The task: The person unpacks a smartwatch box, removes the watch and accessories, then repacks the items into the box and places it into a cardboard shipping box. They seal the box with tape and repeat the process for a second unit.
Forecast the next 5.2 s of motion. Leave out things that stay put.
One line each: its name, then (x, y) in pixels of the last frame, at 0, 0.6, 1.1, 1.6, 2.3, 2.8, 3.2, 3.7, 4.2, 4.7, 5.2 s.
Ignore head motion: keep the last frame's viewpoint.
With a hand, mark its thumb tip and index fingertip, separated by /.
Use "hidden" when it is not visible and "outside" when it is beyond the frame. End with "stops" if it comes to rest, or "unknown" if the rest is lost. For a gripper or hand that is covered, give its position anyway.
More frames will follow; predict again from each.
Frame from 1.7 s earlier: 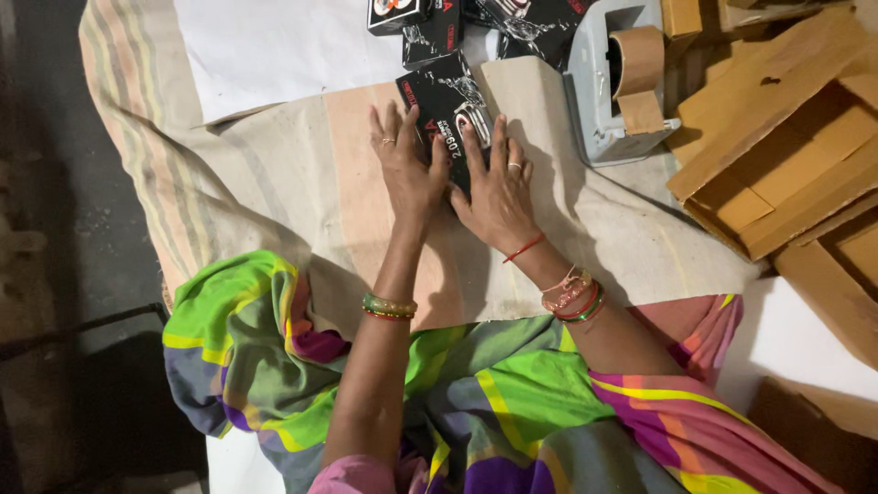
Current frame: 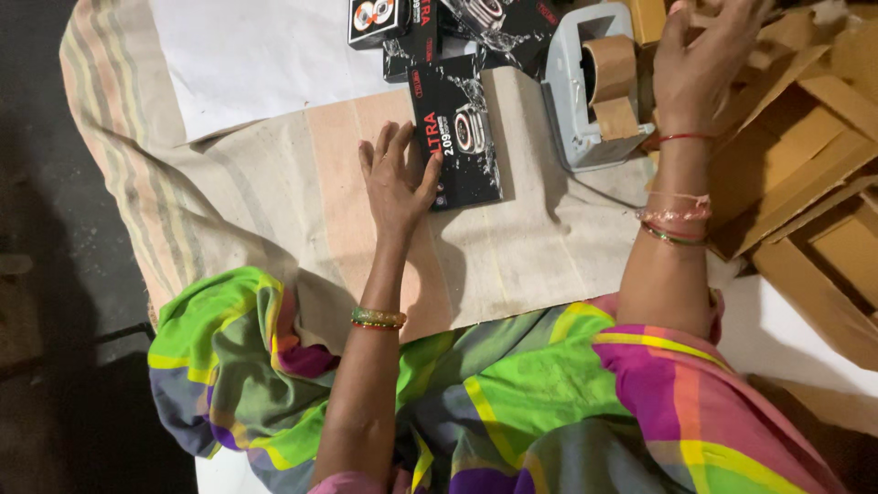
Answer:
black ULTRA smartwatch box: (456, 133) (458, 127) (464, 130) (464, 130) (460, 91) (478, 108) (532, 65) (470, 70) (453, 90) (453, 102) (455, 106)
brown cardboard shipping box: hidden hidden (515, 37) (388, 121) (384, 113) (383, 106) (410, 93) (400, 87) (484, 79) (464, 92) (461, 98)
left hand: (436, 156)/(407, 126) (439, 160)/(408, 130) (405, 156)/(387, 129) (384, 159)/(314, 132) (435, 178)/(323, 133) (450, 150)/(411, 122) (424, 163)/(419, 120) (483, 173)/(463, 121) (446, 174)/(417, 117) (446, 169)/(418, 110) (441, 179)/(420, 108)
right hand: (669, 21)/outside (682, 3)/(711, 2) (615, 72)/(583, 48) (523, 140)/(508, 143) (433, 204)/(482, 123) (468, 167)/(519, 105) (525, 145)/(581, 63) (514, 159)/(468, 113) (451, 165)/(500, 93) (456, 167)/(463, 109) (498, 166)/(473, 135)

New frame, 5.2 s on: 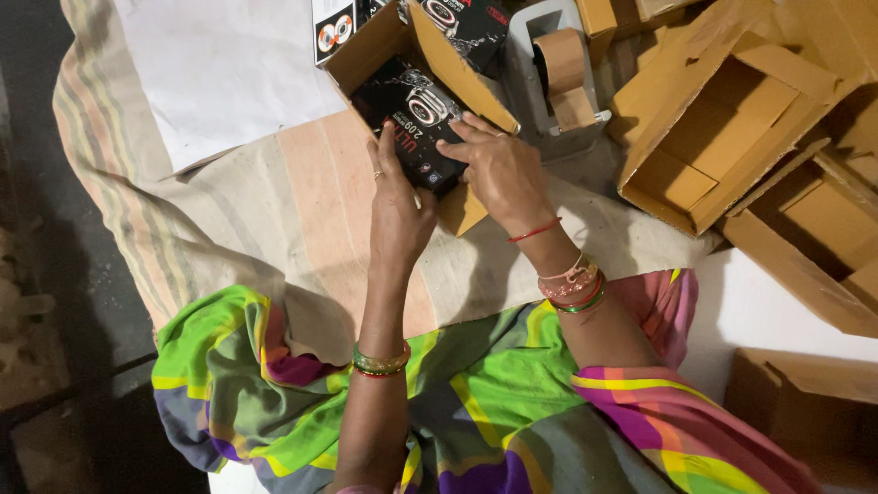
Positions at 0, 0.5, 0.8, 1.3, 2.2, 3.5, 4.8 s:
black ULTRA smartwatch box: (414, 121) (412, 121) (409, 119) (438, 130) (438, 130) (438, 130) hidden
left hand: (416, 190)/(383, 126) (428, 194)/(397, 132) (429, 189)/(390, 112) (386, 85)/(384, 69) (361, 96)/(374, 71) (405, 130)/(380, 93) (405, 83)/(366, 64)
right hand: (469, 172)/(440, 146) (463, 163)/(453, 166) (461, 168)/(457, 171) (496, 107)/(490, 86) (486, 170)/(485, 130) (474, 138)/(474, 85) (458, 171)/(461, 91)

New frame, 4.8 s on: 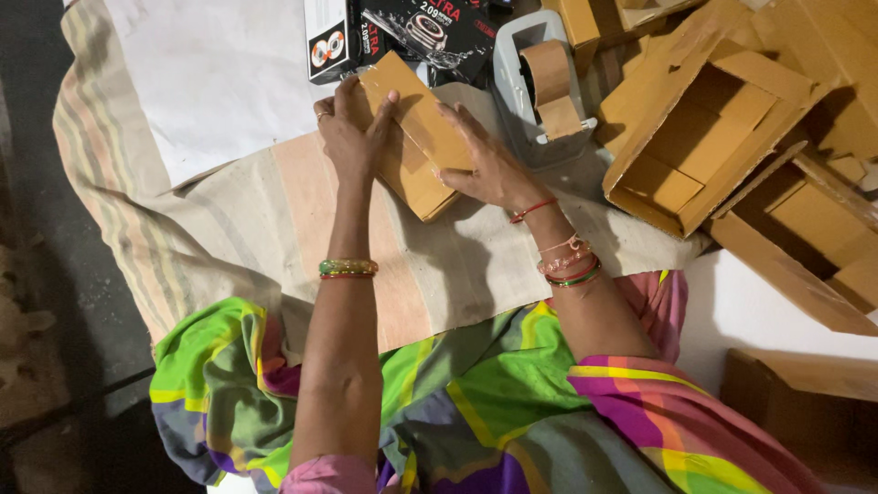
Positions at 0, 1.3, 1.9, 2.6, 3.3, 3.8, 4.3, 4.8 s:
left hand: (391, 96)/(353, 78) (354, 88)/(350, 97) (362, 91)/(358, 98) (361, 91)/(355, 91) (359, 92)/(354, 93) (365, 94)/(356, 91) (389, 108)/(385, 90) (444, 162)/(389, 105)
right hand: (442, 178)/(442, 103) (441, 169)/(442, 127) (468, 151)/(455, 114) (466, 201)/(460, 130) (461, 202)/(439, 156) (458, 199)/(438, 153) (458, 193)/(441, 154) (476, 166)/(475, 141)

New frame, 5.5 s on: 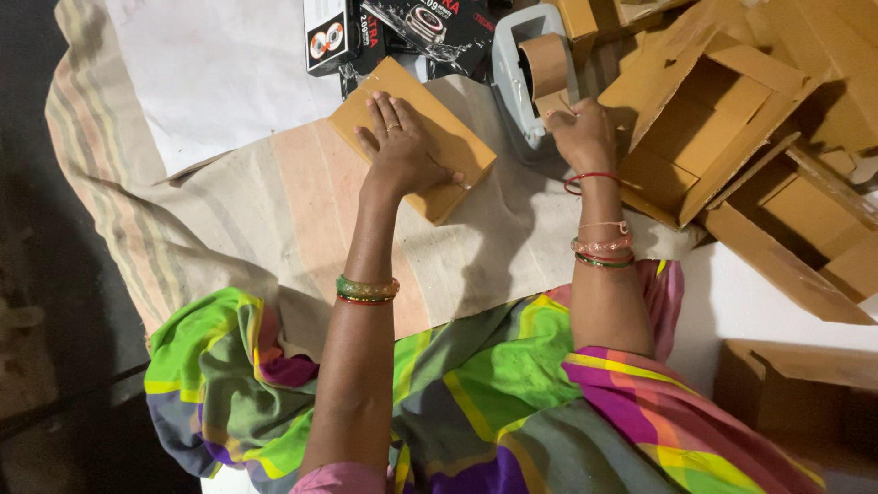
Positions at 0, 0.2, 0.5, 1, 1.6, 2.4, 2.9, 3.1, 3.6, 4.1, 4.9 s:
strip of brown packing tape: hidden (558, 112) (568, 120) (571, 120) (577, 149) (480, 144) (412, 141) (422, 140) (428, 141) (428, 148) (432, 148)
left hand: (463, 184)/(390, 99) (463, 184)/(389, 100) (463, 182)/(388, 97) (463, 181)/(388, 97) (468, 179)/(393, 94) (467, 182)/(392, 98) (454, 177)/(387, 97) (454, 179)/(366, 91) (459, 181)/(372, 94) stops
right hand: (552, 112)/(568, 120) (561, 98)/(566, 110) (586, 102)/(592, 100) (565, 131)/(573, 138) (580, 161)/(590, 152) (478, 140)/(482, 137) (410, 145)/(412, 138) (416, 142)/(422, 136) (422, 142)/(428, 137) (423, 139)/(455, 93) (434, 163)/(425, 131)

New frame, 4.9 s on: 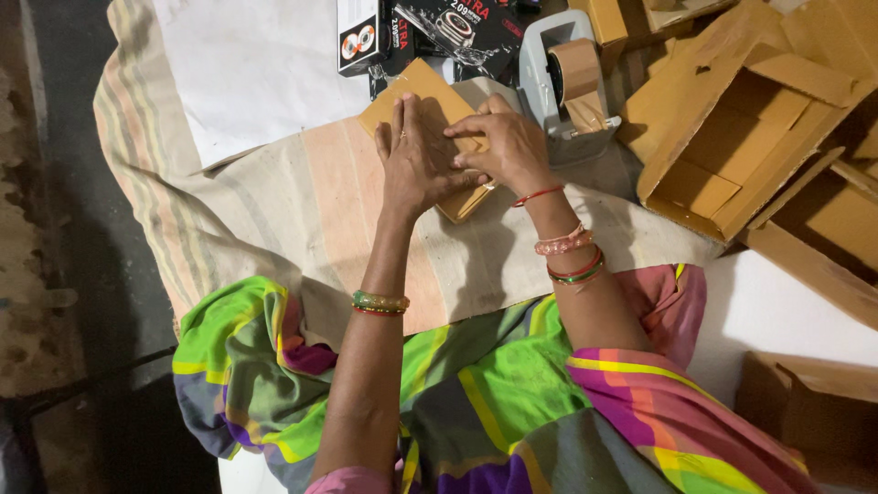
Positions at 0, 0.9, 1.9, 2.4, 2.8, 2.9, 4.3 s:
left hand: (488, 181)/(406, 97) (452, 130)/(431, 95) (464, 136)/(440, 100) (470, 140)/(441, 102) (456, 134)/(440, 101) (464, 136)/(440, 104) (466, 145)/(442, 110)
right hand: (458, 164)/(451, 132) (461, 180)/(460, 163) (469, 188)/(468, 183) (468, 189)/(466, 177) (464, 190)/(462, 169) (463, 191)/(462, 167) (464, 193)/(465, 180)

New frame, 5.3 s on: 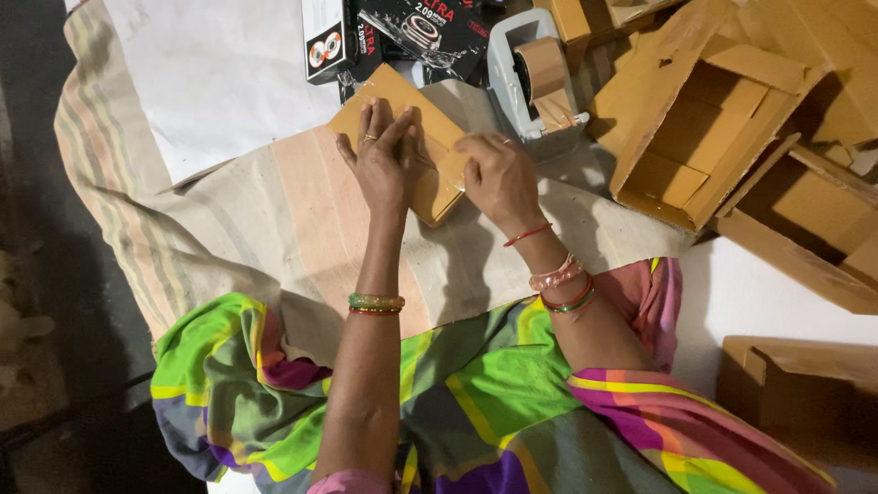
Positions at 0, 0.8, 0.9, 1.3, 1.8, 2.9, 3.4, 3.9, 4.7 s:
brown cardboard shipping box: (410, 143) (414, 149) (416, 151) (415, 160) (417, 155) (408, 154) stops
left hand: (415, 128)/(408, 111) (408, 121)/(347, 94) (383, 104)/(348, 101) (348, 98)/(350, 111) (343, 96)/(343, 109) (400, 132)/(339, 154) (380, 128)/(337, 161) (389, 126)/(328, 141) (344, 128)/(336, 154)
right hand: (468, 160)/(460, 153) (444, 196)/(483, 158) (446, 196)/(478, 165) (451, 197)/(476, 162) (450, 186)/(473, 149) (424, 173)/(409, 143) (454, 142)/(483, 98) (445, 141)/(481, 99) (475, 120)/(474, 106)

